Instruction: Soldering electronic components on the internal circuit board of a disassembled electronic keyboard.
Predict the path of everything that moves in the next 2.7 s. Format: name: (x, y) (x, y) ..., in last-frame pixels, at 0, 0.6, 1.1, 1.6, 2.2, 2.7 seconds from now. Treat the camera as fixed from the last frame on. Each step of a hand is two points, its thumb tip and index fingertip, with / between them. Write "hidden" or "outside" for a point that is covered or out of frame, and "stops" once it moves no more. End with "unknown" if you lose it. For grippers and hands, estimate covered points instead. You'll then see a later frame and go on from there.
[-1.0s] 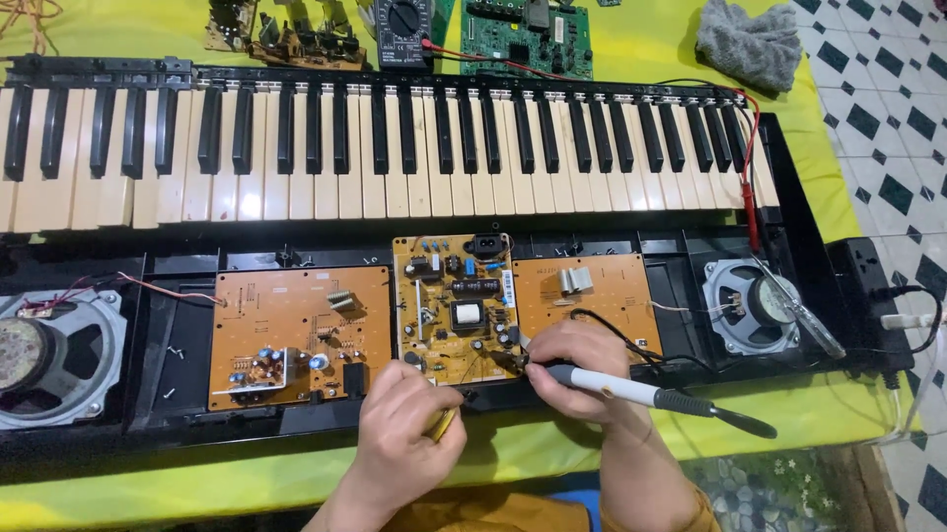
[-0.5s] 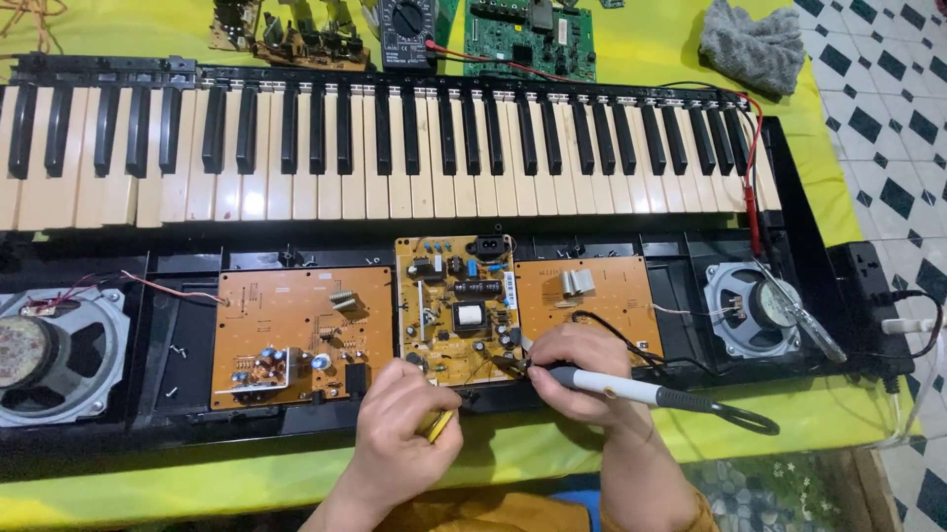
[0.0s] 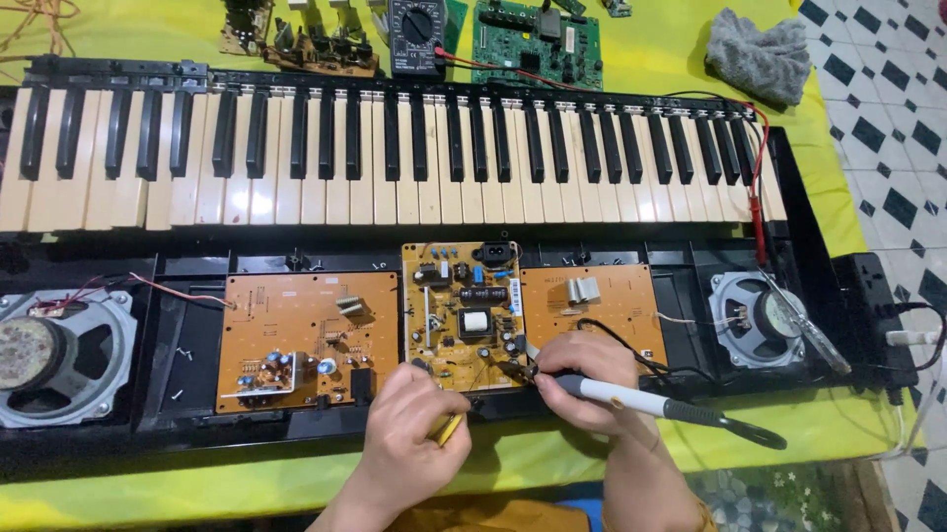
yellow spool of solder wire: (447, 427) (437, 419) (416, 411) (416, 404) stops
left hand: (462, 409)/(467, 407) (451, 406)/(457, 409) (437, 398)/(441, 396) (433, 391)/(440, 391) stops

